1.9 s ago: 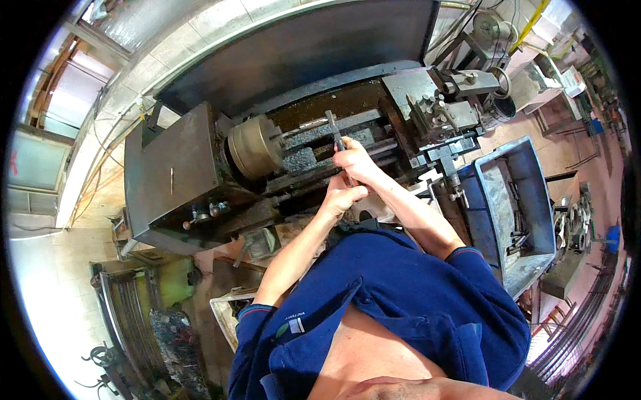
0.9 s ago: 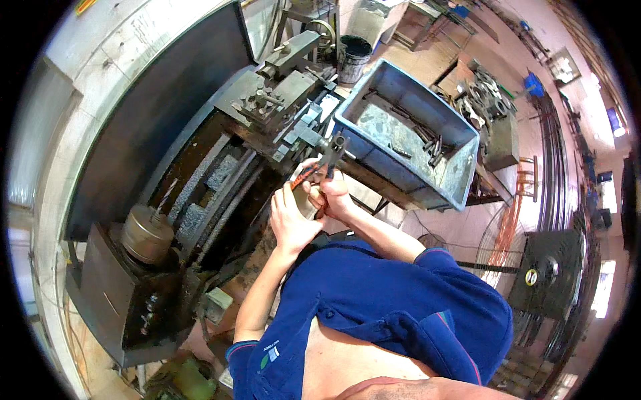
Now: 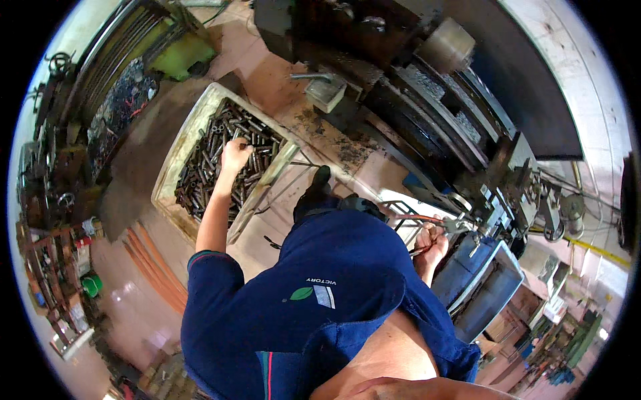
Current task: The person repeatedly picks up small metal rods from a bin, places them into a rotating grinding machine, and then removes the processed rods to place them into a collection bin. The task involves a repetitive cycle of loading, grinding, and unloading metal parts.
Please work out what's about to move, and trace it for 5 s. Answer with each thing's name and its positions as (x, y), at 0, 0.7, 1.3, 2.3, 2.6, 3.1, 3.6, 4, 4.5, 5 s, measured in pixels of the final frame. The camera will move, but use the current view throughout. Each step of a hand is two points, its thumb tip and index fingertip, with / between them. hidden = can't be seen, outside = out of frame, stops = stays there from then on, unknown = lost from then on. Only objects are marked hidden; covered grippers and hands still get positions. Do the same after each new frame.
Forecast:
orange-handled pliers: (439, 228) (421, 201) (400, 175) (458, 171) (475, 145) (483, 134) (466, 108) (468, 110) (469, 113) (462, 105)
short hollow metal rod: hidden (235, 137) (398, 133) (471, 143) (485, 118) (490, 108) (470, 82) (471, 82) (473, 87) (467, 79)
left hand: (252, 147)/(249, 143) (240, 143)/(237, 148) (383, 130)/(386, 129) (411, 176)/(424, 161) (446, 182)/(456, 163) (467, 174)/(467, 159) (452, 155)/(451, 146) (452, 155)/(453, 145) (454, 155)/(453, 146) (448, 151)/(445, 144)
right hand: (440, 234)/(439, 218) (422, 206)/(419, 191) (394, 199)/(388, 185) (443, 172)/(449, 163) (462, 143)/(469, 141) (472, 134)/(476, 130) (456, 111)/(456, 113) (457, 111)/(458, 111) (457, 115)/(460, 113) (453, 109)/(456, 109)

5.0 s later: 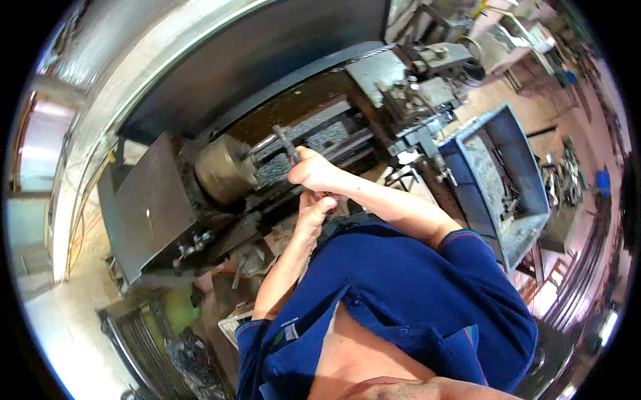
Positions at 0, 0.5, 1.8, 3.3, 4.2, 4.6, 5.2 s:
orange-handled pliers: (294, 157) (298, 150) (311, 148) (483, 191) (395, 231) (395, 234) (344, 270)
short hollow metal rod: (267, 142) (269, 138) (284, 129) hidden hidden hidden hidden
left hand: (336, 198)/(331, 185) (333, 193)/(325, 182) (347, 194)/(341, 175) (329, 276)/(319, 266) (290, 307)/(287, 299) (287, 316)/(282, 310) (290, 296)/(291, 286)
right hand: (296, 173)/(297, 166) (296, 174)/(302, 167) (309, 161)/(310, 158) (495, 196)/(474, 177) (407, 227)/(385, 225) (403, 229)/(385, 229) (356, 285)/(347, 277)

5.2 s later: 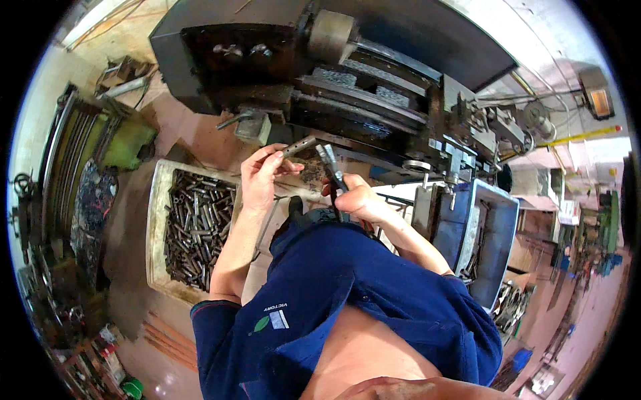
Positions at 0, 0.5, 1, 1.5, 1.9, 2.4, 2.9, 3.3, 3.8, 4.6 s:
orange-handled pliers: (337, 181) (356, 181) (384, 162) (401, 118) (405, 100) (396, 90) (391, 87) (383, 85) (371, 77) (368, 70)
short hollow metal rod: (298, 147) (340, 156) (379, 132) (399, 91) (403, 74) (390, 66) (385, 64) (377, 61) (363, 57) (362, 49)
left hand: (277, 155)/(285, 150) (331, 155)/(337, 153) (337, 163)/(343, 148) (388, 165)/(394, 146) (399, 141)/(404, 127) (396, 130)/(398, 121) (386, 127)/(387, 119) (379, 126)/(381, 119) (370, 124)/(371, 117) (369, 111)/(366, 109)
right hand: (337, 201)/(330, 192) (350, 200)/(353, 190) (371, 172)/(374, 164) (389, 122)/(394, 118) (393, 106)/(397, 99) (384, 97)/(388, 94) (375, 92)/(379, 92) (370, 90)/(375, 92) (358, 89)/(363, 86) (352, 84)/(360, 89)

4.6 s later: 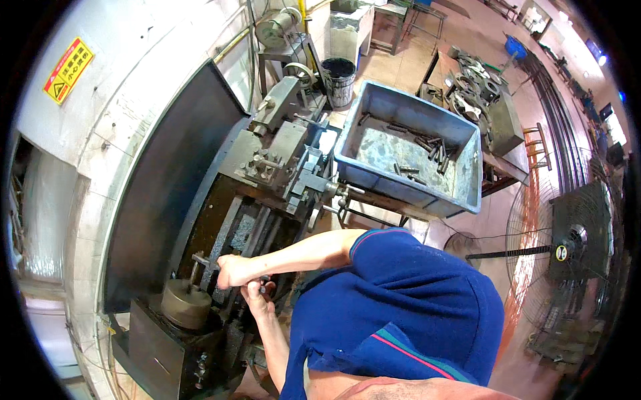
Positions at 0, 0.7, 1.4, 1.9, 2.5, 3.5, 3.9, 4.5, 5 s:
orange-handled pliers: (215, 266) (222, 259) (253, 238) (314, 232) (371, 195) (329, 281) (336, 271) (308, 335) (316, 322)
short hollow metal rod: (195, 270) (200, 262) (226, 222) (305, 203) hidden hidden hidden hidden hidden
short hollow metal rod: hidden hidden hidden hidden hidden (304, 380) (298, 377) (283, 371) (294, 338)
left hand: (256, 279)/(253, 272) (259, 272)/(257, 265) (287, 265)/(272, 252) (336, 271)/(303, 249) (305, 309)/(298, 305) (306, 375)/(307, 377) (303, 377)/(308, 378) (288, 385)/(282, 376) (287, 348)/(290, 338)
right hand: (229, 280)/(234, 273) (234, 273)/(238, 268) (254, 257)/(251, 249) (312, 245)/(306, 238) (372, 207)/(358, 201) (330, 278)/(322, 285) (337, 268)/(330, 275) (328, 335)/(318, 340) (337, 328)/(327, 324)

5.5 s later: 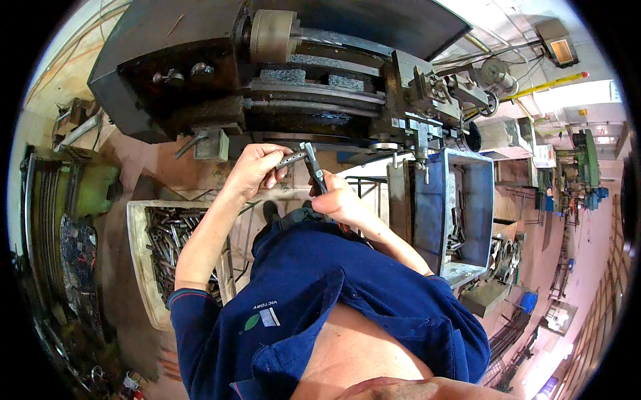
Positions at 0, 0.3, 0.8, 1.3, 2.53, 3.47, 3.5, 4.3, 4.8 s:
orange-handled pliers: (317, 178) (318, 178) (348, 149) (367, 91) (340, 73) (335, 74) (335, 74) (339, 74) (329, 71)
short hollow metal rod: (292, 159) (294, 157) (337, 121) (361, 65) (331, 51) (324, 50) (323, 50) (328, 48) (318, 46)
left hand: (284, 150)/(292, 154) (285, 148)/(294, 152) (294, 145)/(299, 138) (362, 136)/(361, 123) (341, 114)/(341, 114) (341, 119)/(339, 112) (339, 118)/(337, 112) (342, 119)/(340, 115) (339, 115)/(336, 111)
right hand: (318, 202)/(314, 188) (313, 200)/(317, 190) (338, 164)/(337, 154) (354, 97)/(357, 94) (326, 83)/(330, 80) (324, 80)/(327, 79) (321, 81)/(325, 79) (328, 80)/(329, 81) (323, 81)/(325, 79)

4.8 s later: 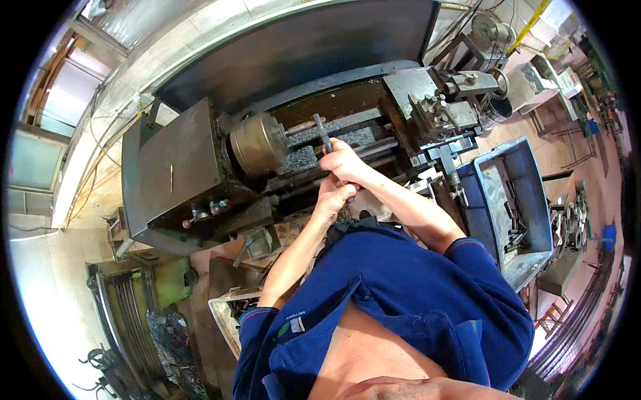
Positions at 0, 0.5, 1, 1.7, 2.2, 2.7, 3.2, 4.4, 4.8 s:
orange-handled pliers: (327, 146) (324, 147) (366, 153) (432, 199) (507, 208) (418, 222) (398, 227) (351, 249) (358, 243)
short hollow metal rod: (303, 126) (301, 128) (355, 120) (451, 180) hidden hidden hidden hidden hidden
short hollow metal rod: hidden hidden hidden hidden hidden (256, 314) (261, 310) (318, 245) (327, 240)
left hand: (355, 188)/(353, 178) (354, 189)/(352, 177) (378, 198)/(370, 176) (412, 238)/(402, 197) (362, 248)/(350, 236) (261, 312)/(256, 311) (268, 315)/(265, 316) (315, 254)/(314, 248) (323, 249)/(320, 242)
right hand: (326, 160)/(327, 155) (323, 163)/(325, 157) (358, 164)/(357, 154) (426, 209)/(424, 195) (516, 210)/(501, 193) (425, 216)/(407, 216) (403, 223)/(389, 220) (360, 266)/(357, 257) (363, 262)/(362, 250)

